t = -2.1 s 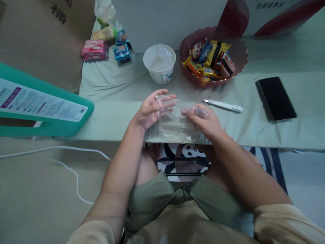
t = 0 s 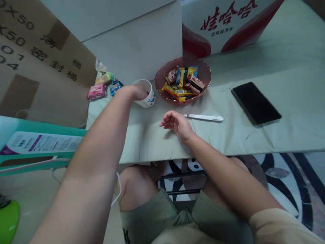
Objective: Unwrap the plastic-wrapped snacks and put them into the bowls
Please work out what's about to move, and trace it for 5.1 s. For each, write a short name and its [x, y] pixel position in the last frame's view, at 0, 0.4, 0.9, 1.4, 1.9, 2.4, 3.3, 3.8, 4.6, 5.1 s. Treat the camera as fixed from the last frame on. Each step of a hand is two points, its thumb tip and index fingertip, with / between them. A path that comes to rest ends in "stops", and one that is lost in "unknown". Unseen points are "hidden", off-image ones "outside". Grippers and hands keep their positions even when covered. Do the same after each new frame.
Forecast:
clear plastic wrap: [149, 102] [142, 93] stops
clear plastic wrap: hidden hidden hidden [138, 123] [157, 117] [165, 122] [155, 124] [152, 126] [151, 127] [159, 125]
blue and brown snack packet bundle: [116, 88] [119, 90] [121, 92] [139, 123] [157, 117] [163, 122] [155, 124] [156, 129] [158, 132] [159, 128]
white utility knife: [205, 117] [205, 117] [205, 117] [205, 117] [197, 117] [174, 121] [206, 117] stops
left hand: [148, 101]/[147, 98] [124, 86]/[125, 85] [125, 94]/[124, 91] [126, 122]/[130, 119] [154, 116]/[152, 114] [162, 126]/[160, 118] [154, 125]/[152, 122] [141, 119]/[145, 122] [146, 119]/[142, 118] [133, 122]/[132, 125]
right hand: [168, 111]/[165, 119] [166, 115]/[163, 122] [159, 118]/[160, 124] [156, 134]/[160, 126] [193, 122]/[191, 116] [172, 126]/[170, 125] [178, 128]/[175, 123] [168, 134]/[165, 121] [167, 136]/[159, 127] [195, 124]/[193, 127]

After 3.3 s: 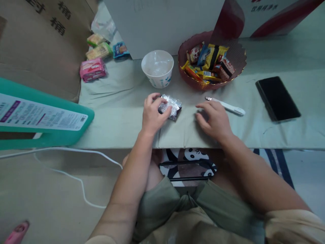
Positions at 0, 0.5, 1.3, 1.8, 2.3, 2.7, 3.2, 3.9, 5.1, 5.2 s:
clear plastic wrap: [171, 106] [170, 108] [168, 109] [178, 108] [177, 108] [176, 117] [170, 126] [170, 122] [168, 113] [170, 112]
blue and brown snack packet bundle: [171, 107] [174, 112] [175, 115] [177, 111] [178, 110] [179, 113] [179, 113] [182, 109] [196, 59] [196, 59]
left hand: [170, 108]/[167, 104] [160, 97]/[161, 103] [164, 99]/[157, 98] [144, 101]/[144, 104] [150, 103]/[150, 105] [147, 126]/[144, 131] [153, 112]/[146, 112] [150, 118]/[148, 121] [149, 111]/[148, 112] [148, 117]/[145, 116]
right hand: [198, 114]/[194, 108] [188, 119]/[185, 104] [185, 121]/[178, 110] [221, 111]/[218, 113] [202, 109]/[203, 93] [208, 137]/[201, 136] [181, 128]/[180, 128] [180, 120]/[177, 99] [194, 134]/[192, 133] [198, 130]/[196, 130]

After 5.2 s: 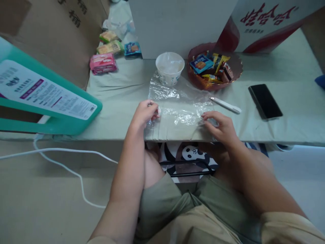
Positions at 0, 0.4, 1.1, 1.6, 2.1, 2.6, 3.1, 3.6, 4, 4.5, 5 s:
clear plastic wrap: [180, 105] [192, 119] [195, 111] [188, 115] [191, 118] [191, 123] [184, 123] [187, 105] [194, 112] [186, 111] [188, 108]
left hand: [159, 108]/[157, 108] [159, 126]/[161, 108] [191, 142]/[199, 127] [159, 103]/[157, 106] [165, 99]/[165, 107] [163, 116]/[161, 113] [179, 121]/[181, 104] [187, 109]/[185, 106] [180, 99]/[183, 103] [183, 108]/[176, 91] [180, 101]/[178, 101]
right hand: [204, 121]/[202, 122] [227, 108]/[225, 109] [233, 102]/[227, 105] [212, 125]/[214, 115] [219, 115]/[218, 114] [222, 123]/[229, 111] [193, 124]/[189, 114] [191, 105]/[194, 104] [205, 103]/[206, 108] [191, 109]/[197, 89] [195, 104]/[193, 103]

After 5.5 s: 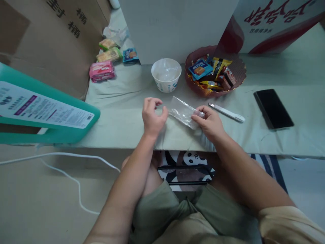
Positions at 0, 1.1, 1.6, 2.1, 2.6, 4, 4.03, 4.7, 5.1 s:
clear plastic wrap: hidden hidden hidden hidden [185, 125] [178, 107] [179, 107] [196, 118] [193, 110]
pink snack packet bundle: [102, 71] [102, 71] [98, 75] [125, 106] [186, 124] [180, 107] [180, 107] [202, 120] [196, 110]
white utility knife: [227, 113] [227, 113] [227, 113] [227, 113] [227, 113] [225, 114] [228, 113] [237, 111] [237, 111]
green cracker packet bundle: [110, 56] [110, 56] [111, 57] [126, 87] [139, 95] stops
left hand: [166, 111]/[165, 105] [135, 96]/[135, 102] [125, 100]/[124, 107] [101, 106]/[104, 112] [152, 98]/[155, 105] [177, 105]/[166, 97] [178, 106]/[168, 99] [174, 105]/[168, 105] [170, 106]/[161, 98]
right hand: [189, 118]/[195, 113] [132, 57]/[145, 57] [90, 76]/[95, 69] [121, 113]/[124, 104] [180, 137]/[176, 119] [229, 117]/[227, 115] [229, 116]/[228, 112] [224, 120]/[219, 123] [224, 114]/[224, 103]

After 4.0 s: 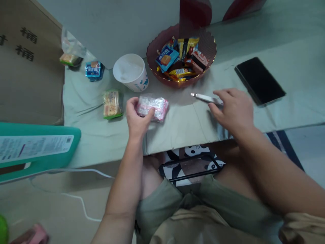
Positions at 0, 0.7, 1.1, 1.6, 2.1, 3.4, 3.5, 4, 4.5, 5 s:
clear plastic wrap: [153, 108] [170, 117] [166, 109] [164, 119] [166, 129] [152, 127] [154, 128] [158, 133] [159, 126] [165, 128]
pink snack packet bundle: [153, 108] [175, 119] [166, 109] [165, 118] [165, 118] [168, 113] [170, 111] [183, 122] [168, 51] [172, 64]
white utility knife: [209, 100] [217, 98] stops
left hand: [151, 108]/[139, 102] [145, 109]/[139, 110] [141, 110]/[130, 105] [141, 125]/[139, 125] [147, 120]/[141, 119] [129, 124]/[128, 125] [127, 122]/[127, 123] [122, 116]/[120, 120] [124, 113]/[121, 118] [127, 111]/[124, 114]
right hand: [208, 105]/[207, 100] [199, 112]/[195, 117] [199, 106]/[196, 93] [196, 137]/[193, 139] [193, 129]/[186, 119] [169, 127]/[161, 102] [170, 126]/[162, 99] [184, 136]/[171, 112] [166, 70]/[167, 30] [183, 151]/[170, 143]

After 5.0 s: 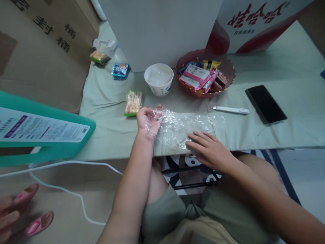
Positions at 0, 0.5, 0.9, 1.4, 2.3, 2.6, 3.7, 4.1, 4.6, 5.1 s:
clear plastic wrap: [184, 131] [188, 135] [188, 131] [184, 128] [195, 127] [190, 128] [200, 123] [202, 130] [201, 128] [198, 124]
left hand: [152, 109]/[149, 112] [170, 129]/[171, 128] [157, 109]/[154, 113] [148, 106]/[147, 109] [159, 116]/[156, 116] [161, 114]/[156, 115] [174, 112]/[182, 109] [189, 137]/[186, 106] [189, 109]/[185, 118] [183, 107]/[181, 110]
right hand: [196, 155]/[185, 146] [215, 150]/[213, 154] [221, 132]/[224, 111] [213, 119]/[218, 92] [231, 109]/[228, 110] [216, 119]/[219, 112] [192, 119]/[196, 119] [202, 109]/[205, 110] [203, 112]/[203, 116] [206, 118]/[202, 109]

